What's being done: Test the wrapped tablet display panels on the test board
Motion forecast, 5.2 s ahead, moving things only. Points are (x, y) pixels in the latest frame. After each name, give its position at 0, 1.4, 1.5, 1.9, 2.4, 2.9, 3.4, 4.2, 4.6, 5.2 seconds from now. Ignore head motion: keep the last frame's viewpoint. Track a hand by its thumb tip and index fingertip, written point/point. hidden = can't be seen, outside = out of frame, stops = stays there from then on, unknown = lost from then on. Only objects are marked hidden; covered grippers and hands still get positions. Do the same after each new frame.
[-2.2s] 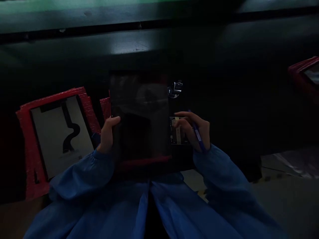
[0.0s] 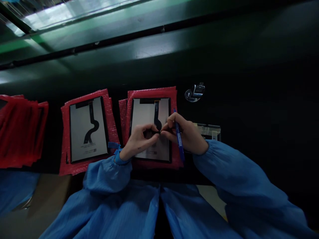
tablet display panel with black flex cable: (151, 129) (93, 128) (89, 129) (87, 129) (81, 132) (80, 131) (77, 128) (75, 123) stops
red bubble wrap sleeve: (152, 127) (94, 126) (90, 130) (86, 131) (85, 133) (84, 131) (80, 128) (77, 122) stops
blue pen: (179, 136) (190, 127) (188, 127) (185, 128) (185, 129) (185, 127) (189, 124) (171, 150) (171, 152) (184, 138)
orange test ribbon cable: hidden (173, 127) (172, 127) (172, 127) (172, 128) (172, 128) (174, 127) (153, 133) (154, 132) (159, 133)
left hand: (159, 134)/(157, 135) (71, 129)/(73, 132) (68, 130)/(69, 133) (89, 128)/(95, 123) (119, 153)/(114, 151) (102, 162)/(105, 161) (92, 157)/(103, 154) (141, 119)/(143, 112) (140, 119)/(143, 117) (150, 111)/(145, 116)
right hand: (161, 132)/(171, 127) (169, 123)/(182, 119) (167, 123)/(181, 119) (166, 121)/(178, 117) (165, 122)/(176, 117) (169, 121)/(175, 116) (172, 120)/(177, 115) (143, 140)/(153, 146) (147, 141)/(155, 148) (165, 137)/(176, 134)

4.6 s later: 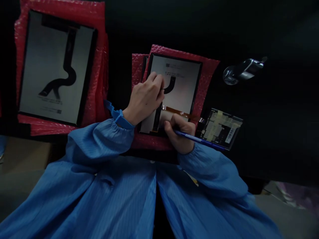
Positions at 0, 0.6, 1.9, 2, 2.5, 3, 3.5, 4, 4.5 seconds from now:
blue pen: (198, 140) (216, 127) (238, 113) (238, 113) (230, 117) (225, 116) (224, 120) (219, 120) (216, 123)
orange test ribbon cable: (178, 112) (182, 114) (215, 98) (215, 97) (208, 99) (202, 101) (201, 103) hidden hidden
left hand: (159, 90)/(162, 88) (179, 81)/(165, 86) (168, 109)/(175, 94) (169, 108)/(178, 93) (199, 121)/(191, 128) (186, 66)/(188, 95) (194, 100)/(185, 104) (188, 102)/(182, 107) (190, 112)/(184, 118)
right hand: (166, 121)/(175, 131) (190, 121)/(202, 119) (215, 95)/(224, 101) (214, 95)/(224, 101) (203, 97)/(214, 103) (199, 99)/(211, 106) (196, 103)/(208, 110) (192, 106)/(204, 110) (186, 116)/(202, 115)

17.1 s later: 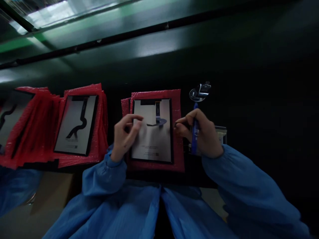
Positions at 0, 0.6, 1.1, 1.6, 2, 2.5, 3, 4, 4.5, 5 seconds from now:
tablet display panel with black flex cable: (152, 130) (143, 132) (72, 130) (77, 128) stops
red bubble wrap sleeve: (156, 131) (148, 134) (76, 127) (79, 126) stops
blue pen: (194, 129) (194, 129) (191, 129) (180, 139) (172, 147) (177, 147) (193, 148) (186, 146) stops
orange test ribbon cable: (177, 128) (177, 128) (174, 130) (164, 132) (157, 134) (152, 132) (161, 137) (165, 128) stops
left hand: (141, 123)/(143, 125) (124, 125)/(125, 128) (55, 123)/(56, 123) (93, 127)/(100, 117) (146, 117)/(146, 111) (145, 114)/(147, 110) (152, 119)/(146, 127) (162, 125)/(156, 129) (159, 125)/(156, 130) (160, 126)/(157, 130)

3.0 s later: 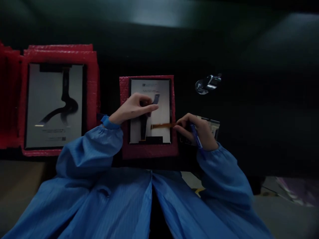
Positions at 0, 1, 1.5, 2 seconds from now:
tablet display panel with black flex cable: (150, 112) (155, 107) stops
orange test ribbon cable: (164, 125) (177, 116) stops
left hand: (161, 105)/(150, 113) (177, 114)/(166, 117) (171, 113)/(165, 118) (171, 115)/(167, 118)
right hand: (173, 126)/(183, 127) (176, 113)/(192, 119) (176, 114)/(192, 121) (174, 115)/(190, 122)

